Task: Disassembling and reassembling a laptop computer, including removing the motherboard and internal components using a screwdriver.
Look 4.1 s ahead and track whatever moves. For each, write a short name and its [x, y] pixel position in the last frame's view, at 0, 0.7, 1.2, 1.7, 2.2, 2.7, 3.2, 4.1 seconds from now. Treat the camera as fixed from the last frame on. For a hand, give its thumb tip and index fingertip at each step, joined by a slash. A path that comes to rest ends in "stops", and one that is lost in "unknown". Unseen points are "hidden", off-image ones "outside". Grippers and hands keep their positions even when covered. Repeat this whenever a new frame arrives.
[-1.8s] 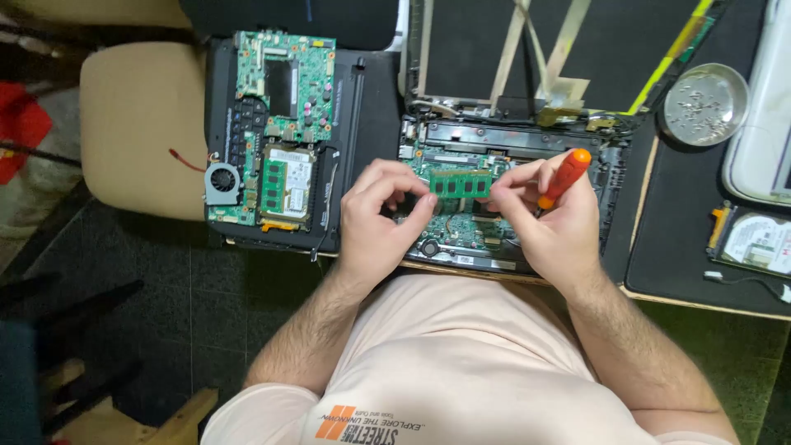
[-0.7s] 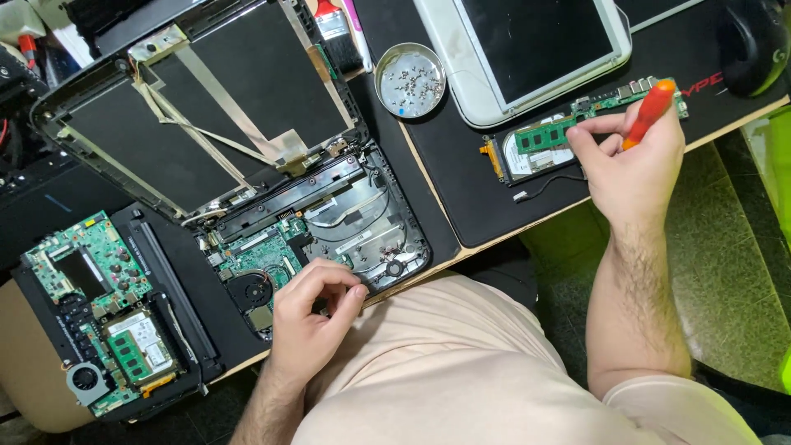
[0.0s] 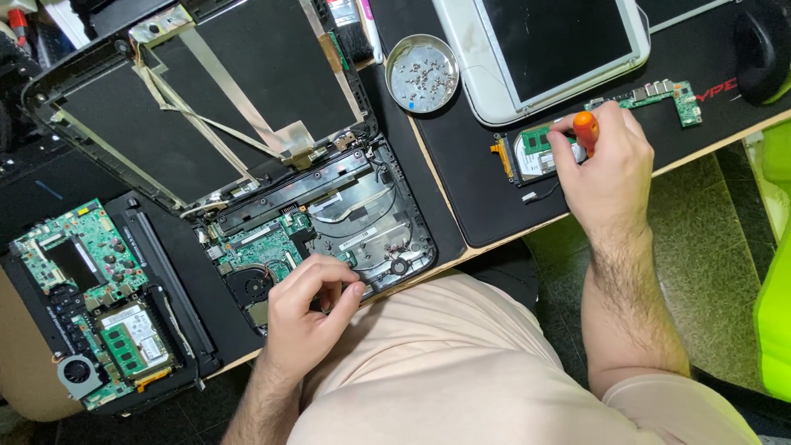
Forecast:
orange-handled screwdriver: [586, 133] [623, 154] [604, 158] [551, 197] [431, 173] [428, 182] stops
left hand: [359, 282]/[355, 287] [351, 280]/[348, 287] [351, 281]/[348, 286] [248, 322]/[273, 323] [244, 288]/[220, 282] [237, 286]/[213, 273] [226, 292]/[220, 271] [229, 290]/[222, 272]
right hand: [556, 132]/[575, 134] [583, 143]/[591, 145] [555, 156]/[583, 154] [524, 198]/[532, 199] [407, 176]/[420, 177] [402, 186]/[417, 183] [412, 182]/[422, 179] [410, 187]/[414, 177]

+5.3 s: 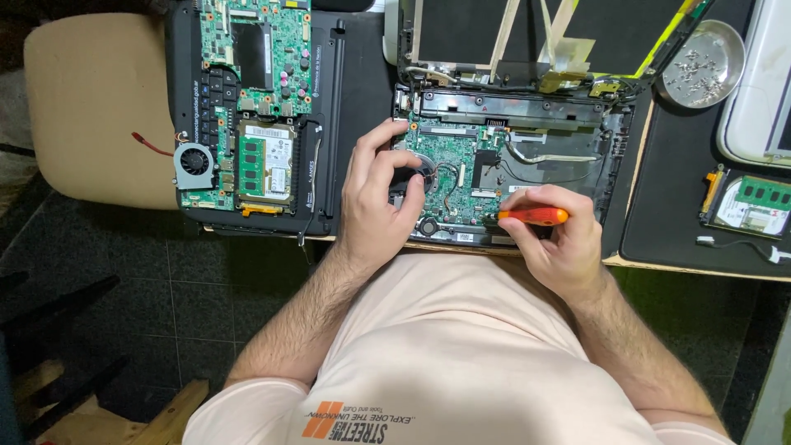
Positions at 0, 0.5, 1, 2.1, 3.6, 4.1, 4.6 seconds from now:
orange-handled screwdriver: [531, 215] [516, 243] [514, 239] [514, 224] outside [771, 116] [469, 204]
left hand: [416, 174]/[417, 166] [419, 174]/[417, 168] [422, 176]/[419, 167] [417, 177]/[421, 166] [418, 173]/[423, 162] [398, 165]/[415, 160] [389, 183]/[409, 173]
right hand: [500, 216]/[530, 191] [496, 235]/[486, 221] [542, 250]/[516, 205] [538, 224]/[501, 212] [786, 72]/outside [739, 102]/[746, 108] [448, 213]/[460, 185]

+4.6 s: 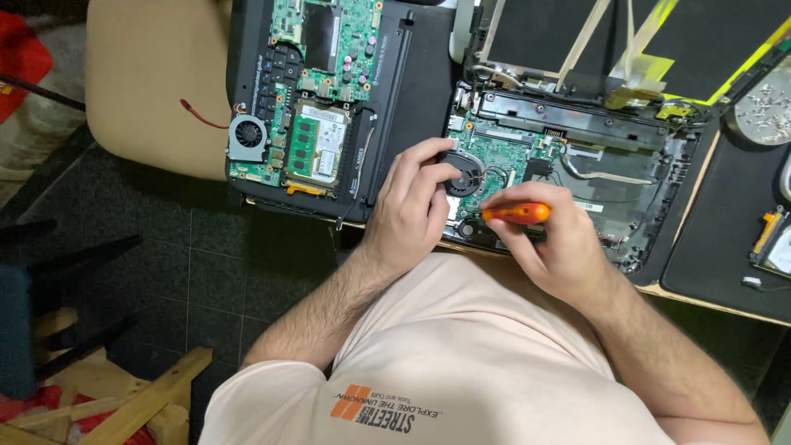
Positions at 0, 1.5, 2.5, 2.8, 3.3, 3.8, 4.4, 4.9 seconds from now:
orange-handled screwdriver: [515, 213] [502, 218] [492, 223] [494, 225] [491, 217] [493, 222] [516, 208] outside
right hand: [491, 219]/[509, 192] [485, 221]/[487, 198] [505, 228]/[479, 222] [491, 238]/[480, 220] [507, 227]/[481, 194] [473, 239]/[482, 213] [504, 214]/[499, 200] [746, 160]/[782, 152]

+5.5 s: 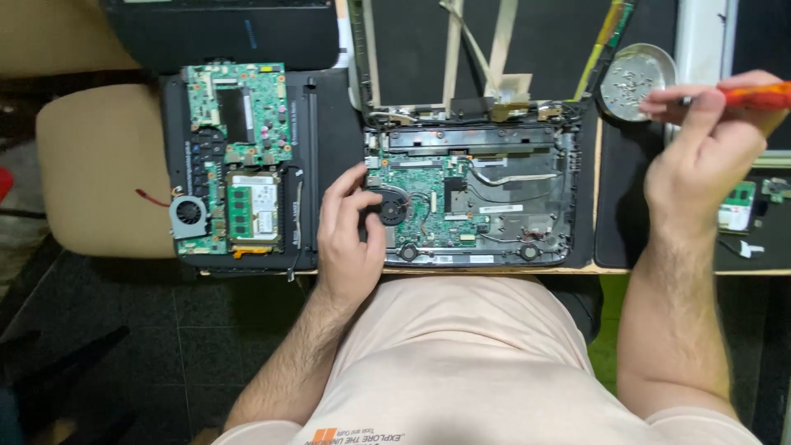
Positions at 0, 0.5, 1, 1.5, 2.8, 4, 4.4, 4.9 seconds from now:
orange-handled screwdriver: [744, 95] [594, 147] [625, 171] [597, 190] [554, 179] [616, 177] [631, 209] [690, 245]
green laptop motherboard: [429, 199] [429, 199] [429, 199] [429, 199] [437, 197] [471, 202] [473, 223] [499, 234]
left hand: [366, 212]/[378, 199] [362, 214]/[380, 199] [367, 216]/[379, 195] [368, 214]/[380, 193] [370, 216]/[382, 197] [380, 212]/[382, 195] [401, 242]/[361, 207] [422, 218]/[417, 199]
right hand: [720, 88]/[717, 80] [565, 150]/[573, 141] [599, 176]/[597, 181] [564, 195]/[577, 208] [512, 217]/[540, 199] [558, 198]/[591, 183] [561, 225]/[598, 216] [596, 263]/[620, 249]

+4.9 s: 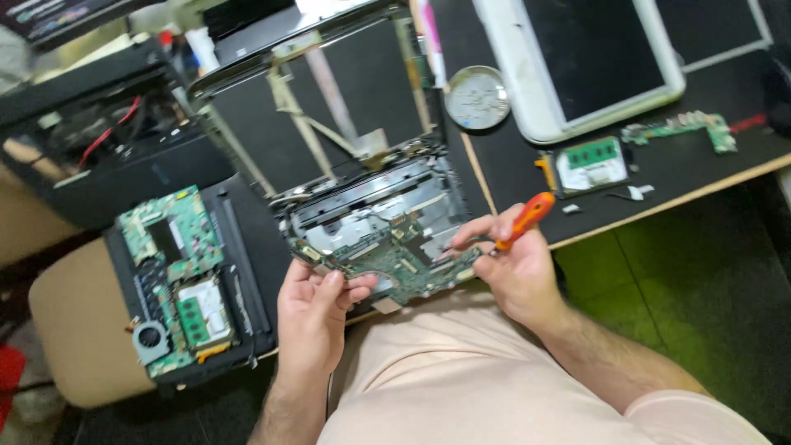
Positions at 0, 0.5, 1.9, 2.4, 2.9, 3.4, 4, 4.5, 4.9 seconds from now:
orange-handled screwdriver: [523, 221] [557, 235] [624, 209] [611, 197] [451, 219] [432, 236] stops
green laptop motherboard: [398, 262] [433, 242] [519, 195] [528, 202] stops
LCD panel with silver frame: [591, 52] [591, 52] [591, 52] [591, 52] [591, 52] [591, 52] [571, 22] [555, 48] [551, 56]
LCD panel with silver frame: [714, 25] [714, 25] [714, 25] [714, 25] [714, 25] [714, 25] [714, 25] [714, 25] outside
left hand: [338, 270]/[332, 255] [380, 247]/[368, 263] [498, 256]/[497, 228] [498, 251]/[497, 226] [495, 284]/[481, 285] [465, 255]/[461, 248] [582, 83]/[534, 72] [561, 73]/[569, 64] [554, 77]/[562, 63]
right hand: [478, 259]/[502, 239] [501, 266]/[544, 251] [574, 222]/[610, 220] [604, 201]/[609, 204] [455, 225]/[451, 209] [476, 183]/[477, 165] [566, 105]/[627, 26] outside outside

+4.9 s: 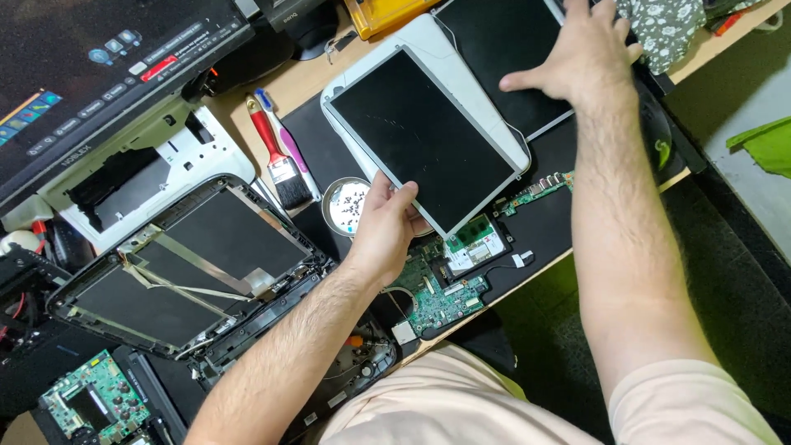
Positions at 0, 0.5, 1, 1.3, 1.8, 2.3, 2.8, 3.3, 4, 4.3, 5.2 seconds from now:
LCD panel with silver frame: [513, 49] [619, 57] [431, 131] [419, 134] [421, 135] [422, 135] [419, 131] [418, 135] [526, 57] [524, 48] [517, 49]
left hand: [411, 184]/[418, 164] [408, 182]/[396, 149] [387, 165]/[407, 154] [404, 167]/[398, 182] [399, 170]/[407, 176] [405, 171]/[413, 171] [407, 169]/[412, 174] [406, 173]/[413, 179] [460, 210]/[440, 154] [475, 235]/[464, 179] [476, 250]/[472, 203]
right hand: [502, 79]/outside [652, 9]/[674, 19] [477, 114]/[470, 75] [431, 158]/[466, 81] [423, 194]/[451, 97] [422, 201]/[444, 101] [431, 188]/[447, 101] [421, 196]/[435, 100] [495, 117]/[538, 15] [507, 98]/[548, 13] [528, 91]/[552, 26]

